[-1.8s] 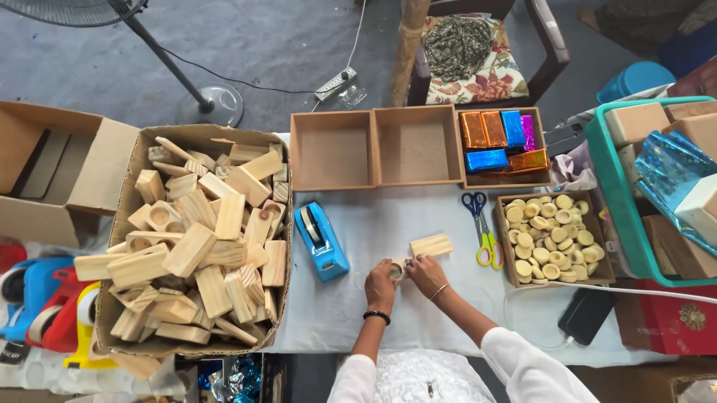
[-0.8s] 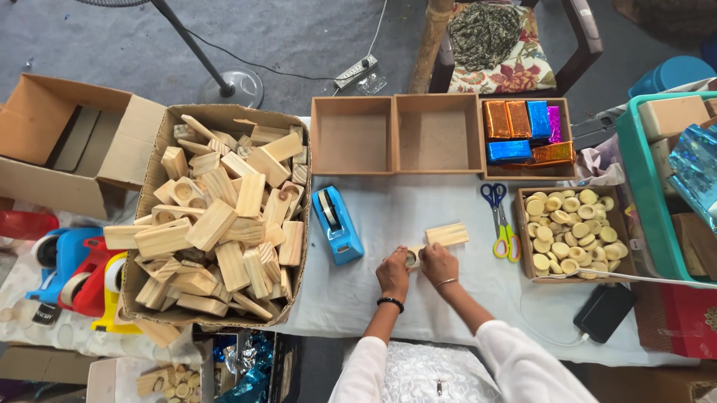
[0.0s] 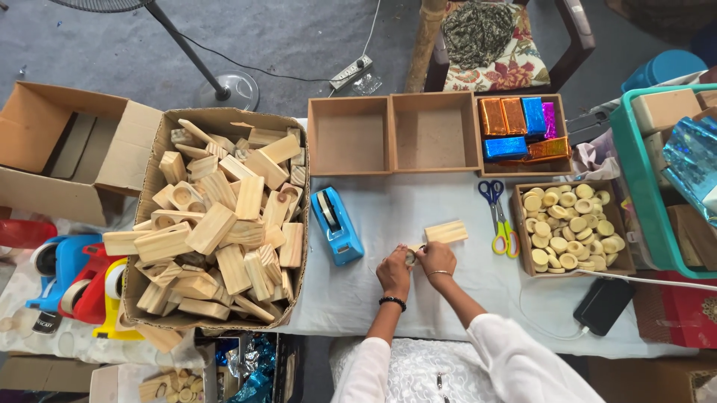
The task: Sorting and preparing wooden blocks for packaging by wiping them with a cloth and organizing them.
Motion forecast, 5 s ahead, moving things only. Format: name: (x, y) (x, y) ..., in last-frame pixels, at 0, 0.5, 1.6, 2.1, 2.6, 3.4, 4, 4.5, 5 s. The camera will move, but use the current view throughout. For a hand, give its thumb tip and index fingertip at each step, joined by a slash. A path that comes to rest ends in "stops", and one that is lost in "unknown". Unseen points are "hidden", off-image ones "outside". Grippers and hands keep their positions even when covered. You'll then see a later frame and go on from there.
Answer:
small pale pink cloth: (420, 254) (424, 252) (421, 252) (407, 255) (446, 256) (485, 284) (483, 285) (487, 281) (476, 276)
left hand: (408, 268)/(405, 246) (408, 267)/(406, 246) (406, 266)/(404, 244) (400, 256)/(401, 247) (411, 262)/(410, 252) (403, 250)/(399, 249) (399, 253)/(401, 251) (391, 244)/(393, 239) (421, 271)/(411, 239)
right hand: (420, 250)/(424, 252) (424, 257)/(424, 255) (426, 248)/(428, 253) (405, 254)/(411, 257) (447, 252)/(443, 250) (482, 284)/(482, 277) (481, 285)/(481, 278) (483, 280)/(484, 272) (485, 263)/(478, 265)

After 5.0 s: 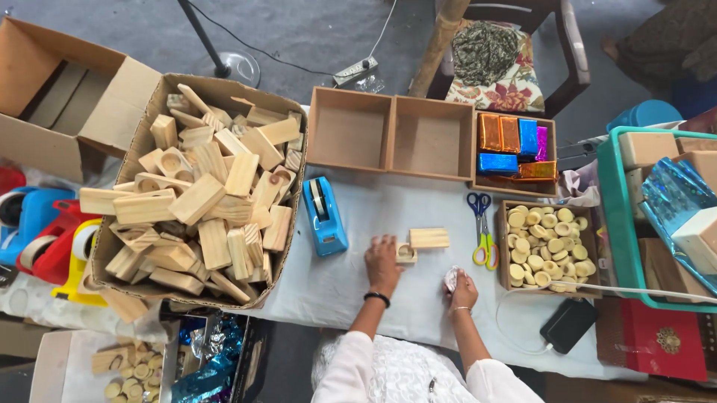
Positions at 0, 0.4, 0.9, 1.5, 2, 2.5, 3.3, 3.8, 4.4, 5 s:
small pale pink cloth: (451, 280) (402, 254) (410, 247) (419, 239) (433, 231) (425, 227) (431, 251) (433, 253) (438, 253) (419, 253)
left hand: (401, 267)/(395, 235) (387, 270)/(381, 247) (387, 272)/(384, 250) (387, 269)/(381, 245) (387, 268)/(383, 245) (389, 268)/(383, 245) (393, 267)/(384, 244) (378, 246)/(378, 256) (385, 250)/(385, 263) (382, 247)/(383, 263)
right hand: (461, 268)/(454, 270) (409, 254)/(410, 245) (388, 266)/(387, 265) (426, 242)/(427, 235) (406, 245)/(406, 223) (417, 224)/(433, 205) (436, 267)/(422, 243) (425, 259)/(424, 244) (401, 262)/(421, 239) (417, 252)/(422, 243)

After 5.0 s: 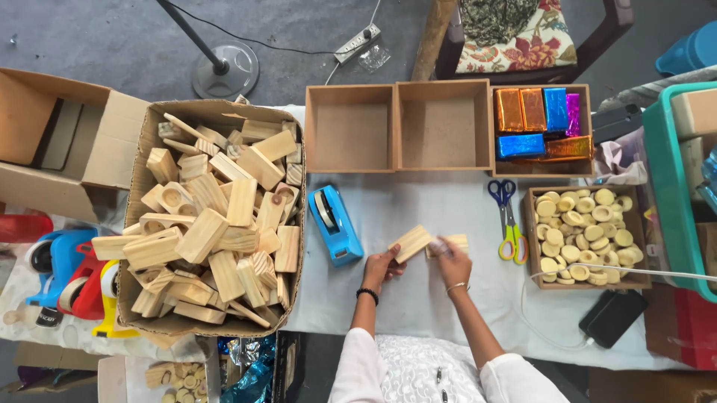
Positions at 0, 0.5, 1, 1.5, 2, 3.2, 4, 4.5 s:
wooden two-hole block with swivel lid: (414, 242) (423, 243) (407, 249) (429, 249) (426, 212) (418, 222) (429, 232) (434, 230)
small pale pink cloth: (438, 247) (407, 240) (410, 249) (395, 243) hidden (433, 289) (447, 296) (454, 290)
left hand: (398, 246)/(401, 259) (388, 241)/(402, 245) (393, 243)/(390, 260) (391, 240)/(412, 232) (429, 225)/(428, 228) (417, 270)/(422, 261) (427, 277)/(432, 269) (444, 282)/(444, 276)
right hand: (436, 247)/(441, 236) (396, 266)/(396, 241) (417, 248)/(409, 241) (392, 250)/(394, 233) (440, 218)/(427, 214) (432, 259)/(424, 213) (448, 263)/(426, 224) (466, 241)/(430, 228)

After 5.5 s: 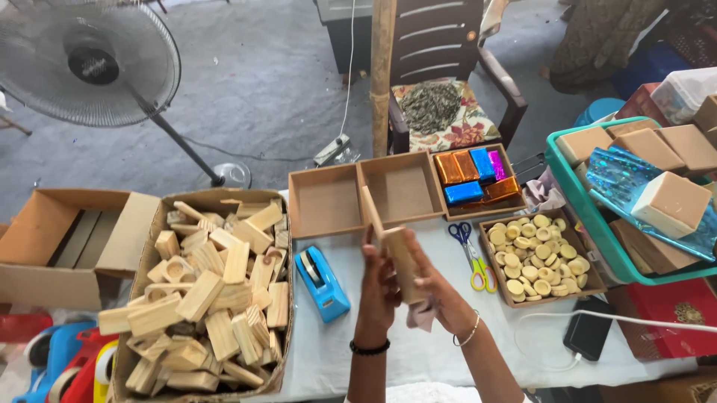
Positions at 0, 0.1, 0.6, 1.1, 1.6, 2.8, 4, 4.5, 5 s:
wooden two-hole block with swivel lid: (397, 253) (391, 256) (386, 253) (417, 242) (441, 222) (464, 229) (461, 229) stops
small pale pink cloth: (421, 317) (419, 317) (412, 311) (421, 300) hidden (460, 289) stops
left hand: (365, 252)/(374, 235) (375, 252)/(372, 226) (394, 243)/(342, 227) (413, 263)/(386, 233) (432, 262)/(431, 254) (278, 254)/(275, 255) (287, 261)/(285, 264) (283, 262)/(289, 261) (280, 262)/(284, 257)
right hand: (421, 278)/(402, 232) (416, 282)/(398, 235) (414, 266)/(394, 246) (438, 254)/(422, 226) (449, 254)/(456, 217) (474, 246)/(479, 217) (471, 245)/(474, 216) (469, 247)/(472, 219) (469, 247)/(470, 221)

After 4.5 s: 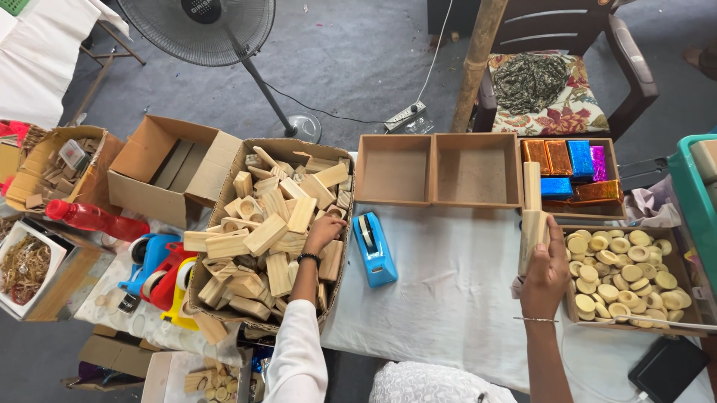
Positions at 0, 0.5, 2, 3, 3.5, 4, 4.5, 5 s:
wooden two-hole block with swivel lid: (532, 228) (531, 227) (495, 229) (484, 253) (456, 198) (452, 225) (444, 219) (473, 225)
small pale pink cloth: (518, 287) (516, 288) (491, 286) hidden hidden (466, 258) (473, 251) (480, 243)
left hand: (341, 225)/(346, 224) (338, 224)/(341, 220) (395, 206)/(408, 213) (468, 226)/(490, 218) (441, 224)/(458, 202) (460, 228)/(455, 215) (440, 227)/(443, 215) (477, 250)/(476, 228)
right hand: (542, 247)/(551, 218) (542, 247)/(549, 219) (515, 240)/(507, 217) (486, 170)/(495, 136) (444, 227)/(451, 194) (485, 221)/(469, 209) (455, 228)/(454, 216) (486, 231)/(483, 214)

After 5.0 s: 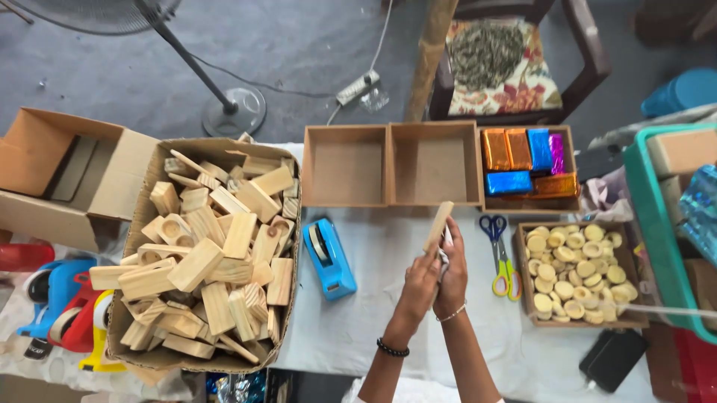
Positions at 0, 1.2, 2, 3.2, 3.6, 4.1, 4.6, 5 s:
wooden two-hole block with swivel lid: (436, 235) (399, 222) (401, 227) (402, 207) (397, 208) (391, 208) (392, 232) (418, 273)
small pale pink cloth: (444, 255) (392, 251) (419, 264) hidden (368, 210) (386, 248) (400, 279) (420, 241)
left hand: (440, 263)/(439, 237) (369, 241)/(386, 220) (395, 234)/(392, 217) (369, 223)/(416, 205) (382, 230)/(407, 207) (365, 234)/(395, 214) (365, 252)/(396, 232) (394, 276)/(416, 249)
right hand: (450, 244)/(447, 220) (394, 238)/(406, 209) (424, 242)/(409, 229) (378, 267)/(377, 226) (360, 199)/(374, 149) (381, 260)/(409, 214) (408, 280)/(436, 241) (444, 242)/(466, 203)

